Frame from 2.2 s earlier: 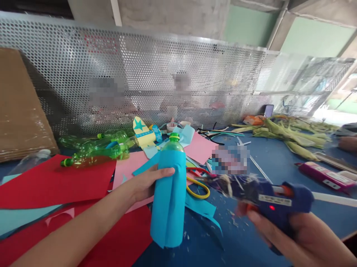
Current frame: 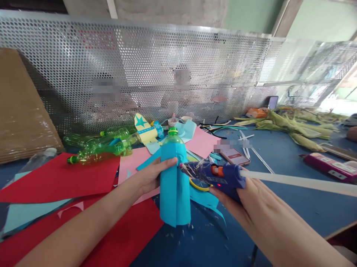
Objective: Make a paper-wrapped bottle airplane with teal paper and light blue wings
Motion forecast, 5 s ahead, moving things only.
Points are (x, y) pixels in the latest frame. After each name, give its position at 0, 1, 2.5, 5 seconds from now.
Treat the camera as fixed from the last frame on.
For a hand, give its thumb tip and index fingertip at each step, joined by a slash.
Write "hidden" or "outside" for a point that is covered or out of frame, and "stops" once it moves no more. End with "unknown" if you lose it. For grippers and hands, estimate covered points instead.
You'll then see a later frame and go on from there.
green bottle wrapped in teal paper: (175, 180) (173, 173) (171, 169) (171, 170)
blue hot glue gun: (220, 177) (219, 188) (220, 191) (223, 186)
left hand: (179, 159)/(179, 157) (177, 153)/(178, 154) (173, 150)/(175, 151) (174, 150)/(176, 151)
right hand: (250, 205)/(214, 188) (259, 222)/(209, 194) (254, 225)/(215, 206) (253, 214)/(213, 197)

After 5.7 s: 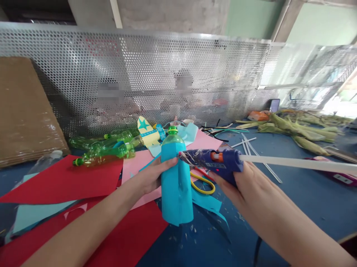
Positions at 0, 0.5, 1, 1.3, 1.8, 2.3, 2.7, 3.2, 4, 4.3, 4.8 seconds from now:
green bottle wrapped in teal paper: (176, 179) (177, 183) (173, 174) (171, 168) (171, 165) (179, 174) (181, 176) (181, 176) (184, 178) (182, 181) (177, 178)
blue hot glue gun: (219, 162) (222, 153) (259, 162) (278, 182) (270, 186) (278, 196) stops
left hand: (178, 158)/(179, 156) (177, 161)/(178, 157) (174, 151)/(175, 152) (172, 148)/(173, 150) (170, 144)/(172, 147) (183, 155)/(183, 156) (186, 161)/(184, 159) (187, 161)/(183, 158) (182, 156)/(183, 156) (182, 158)/(181, 157) (174, 151)/(177, 155)
right hand: (218, 177)/(217, 172) (218, 165)/(210, 156) (246, 175)/(271, 191) (272, 182)/(291, 200) (269, 189)/(294, 201) (192, 185)/(194, 181) (190, 180)/(190, 182) (189, 178)/(191, 179) (194, 176)/(197, 183) (192, 179)/(198, 186) (203, 179)/(200, 172)

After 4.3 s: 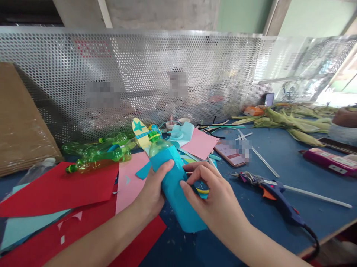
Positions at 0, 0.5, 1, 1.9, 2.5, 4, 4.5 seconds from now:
green bottle wrapped in teal paper: (177, 184) (172, 181) (172, 181) (172, 182) (170, 180) (182, 176) (180, 177)
left hand: (175, 160)/(175, 159) (168, 153)/(172, 156) (163, 152)/(171, 159) (164, 153)/(166, 156) (162, 153)/(161, 153) (189, 169)/(176, 155) (194, 178)/(179, 161)
right hand: (186, 181)/(193, 188) (197, 181)/(195, 173) (186, 224)/(199, 197) (201, 222)/(209, 226) (199, 216)/(202, 213) (220, 196)/(220, 199) (219, 199)/(217, 202)

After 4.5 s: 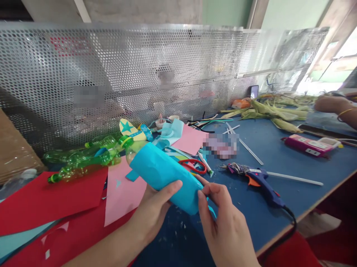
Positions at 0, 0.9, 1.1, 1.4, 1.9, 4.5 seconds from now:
green bottle wrapped in teal paper: (166, 177) (163, 178) (164, 176) (164, 170) (161, 168) (101, 178)
red and yellow scissors: (191, 166) (191, 166) (191, 166) (191, 166) (191, 166) (180, 156)
left hand: (179, 176)/(167, 160) (175, 179)/(168, 164) (176, 176)/(164, 161) (174, 171)/(159, 157) (163, 161)/(154, 149) unknown
right hand: (202, 194)/(202, 197) (200, 196)/(204, 190) (198, 198)/(202, 190) (191, 205)/(198, 188) (187, 216)/(191, 187) (190, 155)/(187, 153)

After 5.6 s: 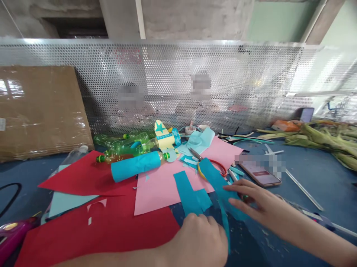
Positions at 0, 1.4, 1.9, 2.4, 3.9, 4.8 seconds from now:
long teal paper strip with thin tail: (219, 185) (215, 179) (211, 206) (210, 201) (187, 133) (197, 136)
short teal paper strip: (187, 194) (192, 184) (194, 187) (192, 187) (190, 153) (178, 140)
left hand: (215, 237)/(211, 232) (204, 223)/(209, 224) (196, 201)/(202, 175) (194, 196)/(194, 180) (184, 177)/(185, 173) (185, 175)/(179, 163)
right hand: (229, 200)/(220, 190) (233, 201)/(219, 185) (210, 207)/(203, 189) (219, 195)/(199, 185) (191, 139)/(193, 135) (187, 147)/(187, 141)

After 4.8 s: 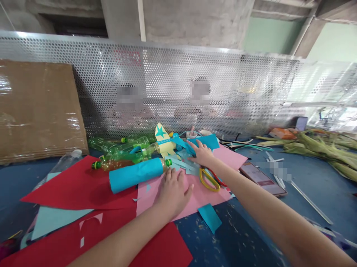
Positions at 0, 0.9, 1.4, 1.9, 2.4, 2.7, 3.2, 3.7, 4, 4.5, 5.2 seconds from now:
green bottle wrapped in teal paper: (138, 174) (138, 174) (138, 174) (142, 174) (151, 159) (151, 158) (148, 158) (145, 157) (143, 159) (152, 147) (180, 173)
short teal paper strip: (184, 147) (181, 170) (181, 170) (181, 170) (181, 170) (181, 170) (181, 170) (181, 170) (181, 170) (181, 170) hidden
light blue paper wing piece: hidden (184, 147) (206, 181) (214, 222) (190, 211) (168, 235) (142, 226) (135, 221) (133, 212) (147, 220) (211, 188)
rounded light blue paper piece: (189, 168) (179, 177) (191, 207) (184, 197) stops
red paper sheet: (80, 187) (80, 187) (80, 187) (80, 187) (113, 196) (112, 197) (112, 196) (107, 197) (102, 199) (103, 205) (103, 205)
left hand: (191, 185)/(182, 171) (191, 188)/(188, 190) (192, 198)/(190, 189) (142, 185)/(143, 164) (153, 164)/(151, 150) (155, 163)/(148, 146) (150, 162)/(147, 147) (147, 159)/(146, 150) (145, 160)/(145, 153) (149, 141)/(154, 149) (182, 174)/(183, 166)
right hand: (190, 154)/(190, 146) (189, 146)/(190, 142) (221, 182)/(219, 183) (220, 210)/(206, 191) (194, 203)/(194, 207) (178, 226)/(172, 228) (147, 214)/(141, 210) (141, 209)/(138, 202) (139, 201)/(135, 202) (152, 211)/(151, 211) (214, 184)/(208, 180)

